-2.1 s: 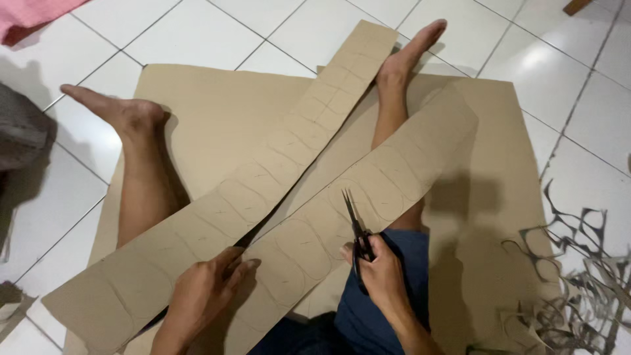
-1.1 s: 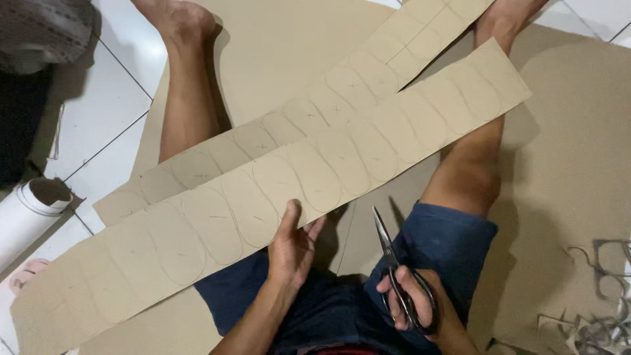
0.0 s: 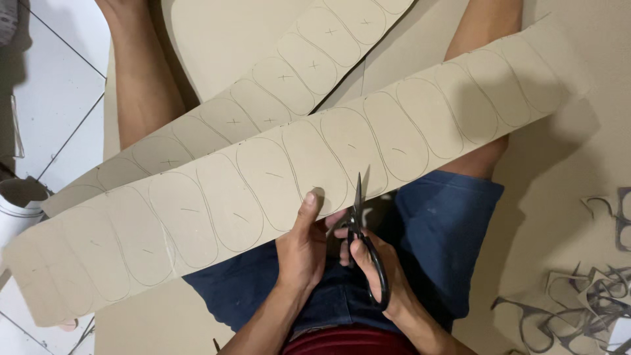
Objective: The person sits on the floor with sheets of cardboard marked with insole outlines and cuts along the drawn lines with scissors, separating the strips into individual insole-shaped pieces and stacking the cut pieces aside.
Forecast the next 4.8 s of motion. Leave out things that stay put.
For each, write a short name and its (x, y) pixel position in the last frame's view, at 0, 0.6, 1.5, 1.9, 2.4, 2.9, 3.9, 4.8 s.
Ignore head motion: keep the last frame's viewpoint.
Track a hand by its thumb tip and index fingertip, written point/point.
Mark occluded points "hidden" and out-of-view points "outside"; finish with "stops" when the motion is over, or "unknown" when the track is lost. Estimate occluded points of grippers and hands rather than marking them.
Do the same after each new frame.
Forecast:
black scissors: (360, 239) (363, 260) (368, 262) (370, 263) (376, 246) (380, 249) (367, 232) (541, 215)
cardboard strip with outlines and center line: (276, 182) (286, 196) (287, 213) (289, 213) (289, 221) (294, 221) (288, 227) (296, 257)
left hand: (308, 199)/(318, 188) (308, 215)/(311, 201) (308, 235)/(319, 226) (307, 239)/(319, 230) (311, 241)/(320, 230) (313, 242)/(329, 238) (310, 246)/(329, 242) (159, 12)/outside
right hand: (355, 238)/(336, 236) (354, 275)/(352, 271) (353, 280)/(360, 273) (357, 283)/(365, 283) (362, 256)/(370, 266) (361, 261)/(370, 265) (353, 237)/(361, 262) (508, 235)/(494, 209)

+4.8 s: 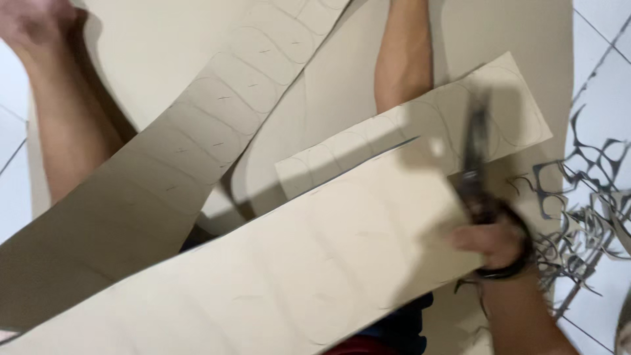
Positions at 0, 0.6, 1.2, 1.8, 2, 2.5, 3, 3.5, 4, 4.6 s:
black scissors: (483, 197) (609, 170) (352, 269) (349, 282) (344, 284) (346, 274) (348, 273) (355, 268) (357, 270) (352, 265)
cardboard strip with outlines and center line: (266, 276) (267, 212) (269, 202) (275, 209) (271, 207) (270, 219) (271, 216) (278, 224) stops
left hand: (82, 44)/(79, 6) (280, 241)/(283, 222) (264, 248)/(264, 228) (285, 244)/(289, 231) (277, 243)/(284, 232) (277, 254)/(282, 240) (274, 252)/(281, 240) (273, 259)/(285, 246) (273, 267)/(282, 254) (276, 264)/(285, 251)
right hand: (459, 219)/(445, 198) (591, 125)/(574, 140) (356, 277)/(328, 271) (343, 290)/(327, 285) (334, 298)/(329, 292) (333, 288)/(328, 277) (336, 293)/(336, 285) (344, 282)/(346, 276) (353, 279)/(347, 286) (335, 274)/(345, 282)

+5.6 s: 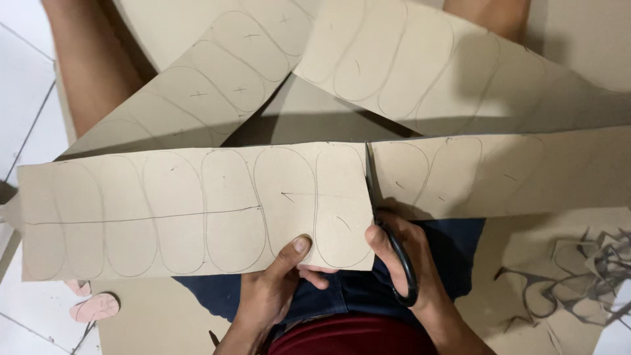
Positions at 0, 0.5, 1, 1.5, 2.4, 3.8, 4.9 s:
black scissors: (383, 222) (419, 225) outside outside (567, 251) (394, 247) (396, 257)
cardboard strip with outlines and center line: (202, 212) (208, 241) (450, 179) (446, 170) (387, 192) (374, 150) (370, 179)
left hand: (302, 239)/(313, 223) (299, 296)/(278, 254) (306, 205)/(311, 205) (297, 188)/(293, 171) (277, 232)/(286, 189) (237, 208)/(232, 163) (231, 228)/(223, 174)
right hand: (373, 228)/(364, 225) (384, 256)/(384, 254) (615, 219)/(615, 223) (601, 223)/(594, 233) (553, 257)/(522, 239) (379, 277)/(378, 248) (374, 282)/(387, 265)

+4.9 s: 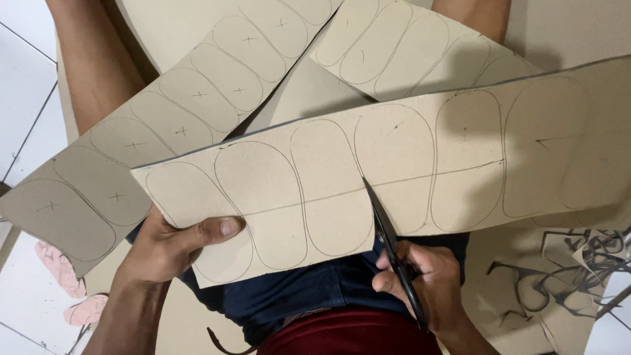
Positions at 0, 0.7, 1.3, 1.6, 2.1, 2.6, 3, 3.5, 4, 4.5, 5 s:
black scissors: (391, 254) (386, 255) (391, 261) (394, 257) (409, 231) (551, 250) (531, 245) (541, 249) (578, 200) (604, 226) (630, 269)
cardboard strip with outlines and center line: (365, 177) (360, 211) (360, 216) (298, 242) (269, 221) (410, 227) (393, 218) (294, 209) (288, 202) (323, 204) (335, 206)
long cardboard piece with dash-marked outlines: (419, 54) (419, 54) (419, 54) (419, 54) (419, 54) (419, 54) (419, 54) (419, 54) (457, 137) (449, 202) (481, 183)
medium cardboard piece with dash-marked outlines: (532, 219) (532, 219) (532, 219) (532, 219) (532, 219) (532, 219) (532, 219) (469, 230) (465, 249) (467, 210) (453, 179)
short cardboard piece with four outlines: hidden hidden hidden hidden (462, 176) (462, 176) (462, 176) (369, 206) (357, 212) (406, 191) (406, 189)
left hand: (229, 227)/(222, 174) (247, 228)/(253, 200) (254, 233)/(260, 204) (256, 240)/(267, 209) (216, 219)/(232, 192) (361, 207)/(317, 165) (354, 184)/(341, 148) (269, 153)/(284, 139) (262, 143)/(281, 123) (283, 165)/(291, 148) (295, 191)/(277, 137)
right hand: (371, 279)/(383, 263) (376, 260)/(376, 254) (377, 266)/(379, 269) (379, 266)/(378, 261) (400, 247)/(386, 252) (524, 234)/(534, 240) (510, 242)/(492, 247) (535, 240)/(506, 234) (527, 212)/(520, 198) (550, 227)/(551, 205) (606, 239)/(610, 219)

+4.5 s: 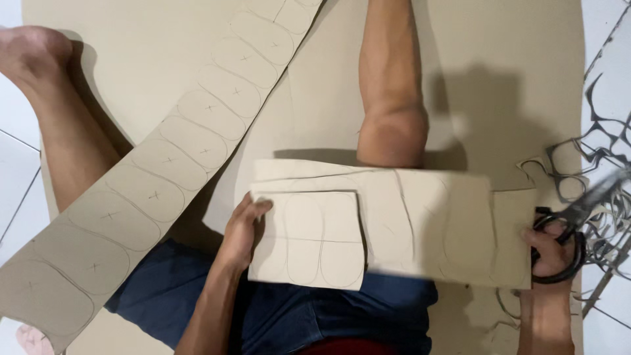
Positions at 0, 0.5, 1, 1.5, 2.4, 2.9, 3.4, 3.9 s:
black scissors: (572, 222) (607, 260) (610, 235) (544, 244) (371, 213) (343, 229) (291, 236) (300, 243)
cardboard strip with cross-marked outlines: (177, 153) (177, 153) (177, 153) (177, 153) (177, 153) (223, 83) (194, 116) (185, 160)
cardboard strip with outlines and center line: (308, 239) (321, 239) (352, 192) (317, 159) (429, 69) stops
long cardboard piece with dash-marked outlines: (414, 222) (426, 203) (427, 122) (426, 25) hidden hidden hidden hidden
medium cardboard piece with dash-marked outlines: (434, 227) (415, 199) (474, 132) outside hidden hidden hidden hidden
short cardboard piece with four outlines: (375, 217) (376, 215) (411, 144) (362, 65) hidden hidden hidden hidden
left hand: (265, 206)/(272, 189) (277, 230)/(254, 182) (299, 169)/(285, 142) (254, 152)/(251, 121) (268, 184)/(274, 176) (203, 190)/(217, 176) (208, 227)/(215, 213) (185, 280)/(198, 262)
right hand: (525, 230)/(522, 209) (578, 234)/(577, 214) outside/(605, 206) (548, 223)/(538, 222) (361, 232)/(366, 216) (347, 224)/(349, 247) (283, 225)/(278, 246) (295, 241)/(286, 261)

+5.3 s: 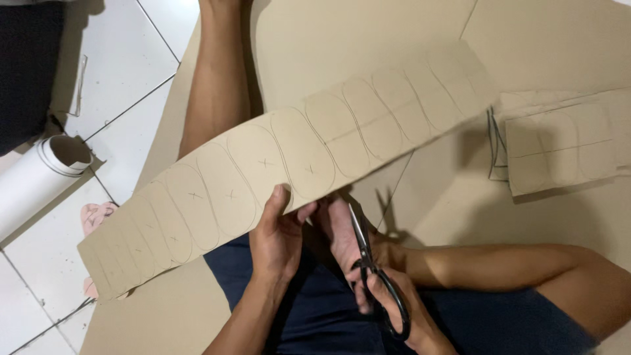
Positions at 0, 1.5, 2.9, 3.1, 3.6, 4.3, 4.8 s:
black scissors: (372, 271) (344, 278) (353, 272) (354, 270) (354, 272) (343, 271) (345, 263)
cardboard strip with cross-marked outlines: (291, 158) (295, 196) (296, 211) (296, 210) (294, 220) stops
left hand: (279, 189)/(286, 174) (282, 229)/(288, 215) (281, 246)/(299, 243) (283, 248)/(296, 243) (288, 255)/(299, 249) (287, 262)/(302, 258) (288, 260)/(304, 257)
right hand: (372, 271)/(353, 281) (328, 289)/(333, 298) (346, 280)/(344, 296) (347, 281)/(348, 294) (351, 287)/(343, 296) (325, 275)/(337, 285) (329, 272)/(340, 286)

